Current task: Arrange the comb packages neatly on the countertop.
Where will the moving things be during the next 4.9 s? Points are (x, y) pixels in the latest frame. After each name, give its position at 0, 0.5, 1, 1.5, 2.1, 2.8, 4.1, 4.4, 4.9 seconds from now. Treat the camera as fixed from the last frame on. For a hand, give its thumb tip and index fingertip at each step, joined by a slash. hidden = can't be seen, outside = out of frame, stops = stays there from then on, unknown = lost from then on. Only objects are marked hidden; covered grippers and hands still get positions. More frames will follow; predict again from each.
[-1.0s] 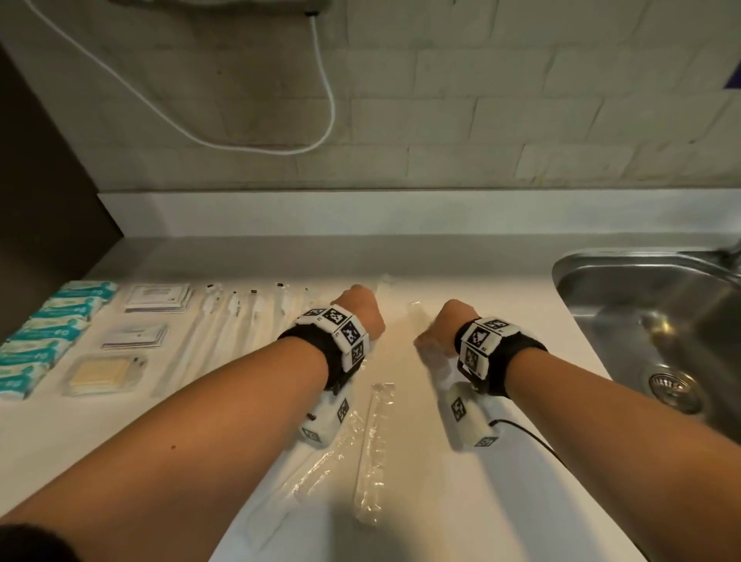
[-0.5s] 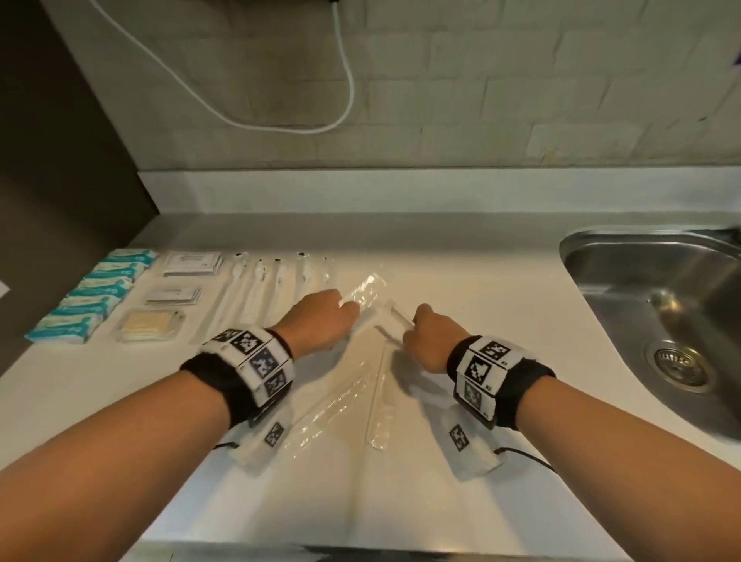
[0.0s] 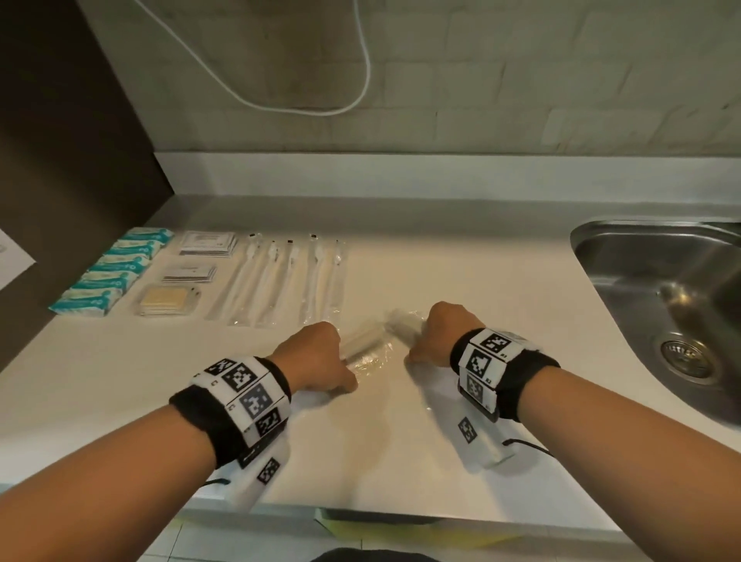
clear-wrapped comb package: (359, 341) (406, 268) (436, 253) (411, 251) (395, 284) hidden (355, 274) stops
clear-wrapped comb package: hidden hidden hidden hidden (412, 283) (388, 281) (372, 279) stops
clear-wrapped comb package: (366, 364) (403, 316) (440, 293) (441, 284) (441, 284) (441, 284) (390, 275) stops
clear-wrapped comb package: (426, 377) (464, 334) (474, 281) (473, 274) (473, 274) (435, 281) (418, 272) stops
clear-wrapped comb package: (408, 328) (445, 299) (469, 262) (484, 278) (466, 287) (448, 285) (442, 272) stops
left hand: (353, 387)/(333, 367) (417, 288)/(395, 292) (449, 277)/(428, 282) (398, 257)/(402, 271) (405, 281)/(390, 278) (395, 273)/(389, 252) (374, 295)/(367, 279) stops
right hand: (420, 359)/(431, 348) (445, 321)/(458, 316) (451, 278)/(470, 270) (487, 272)/(495, 256) (455, 282)/(467, 273) (428, 285)/(440, 261) (380, 303)/(389, 291) stops

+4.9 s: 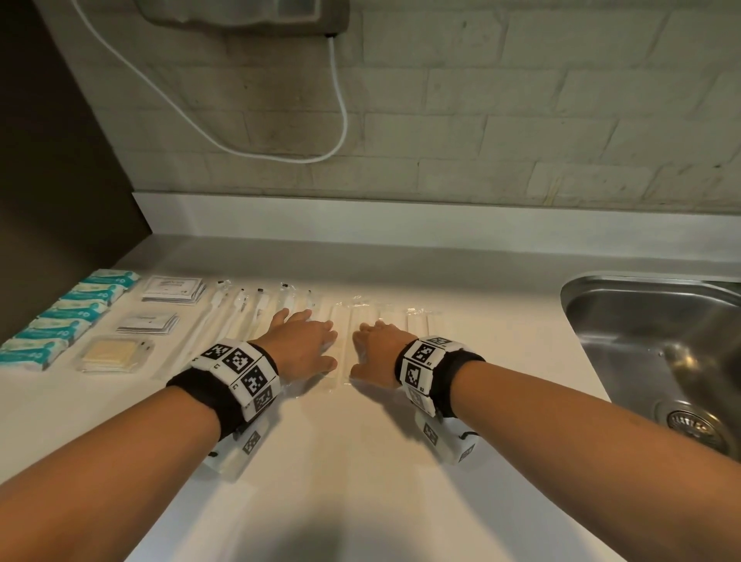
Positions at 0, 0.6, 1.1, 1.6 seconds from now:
clear-wrapped comb package: (339, 338) (355, 336) (354, 333) (358, 331)
clear-wrapped comb package: (359, 336) (388, 348) (389, 344) (390, 341)
clear-wrapped comb package: (391, 330) (417, 349) (411, 346) (414, 344)
clear-wrapped comb package: (418, 333) hidden hidden (439, 345)
left hand: (338, 358)/(337, 334) (390, 356)/(389, 324) (398, 365)/(393, 340) (421, 374)/(410, 344)
right hand: (349, 367)/(363, 354) (412, 376)/(418, 350) (409, 379)/(418, 358) (430, 376)/(439, 338)

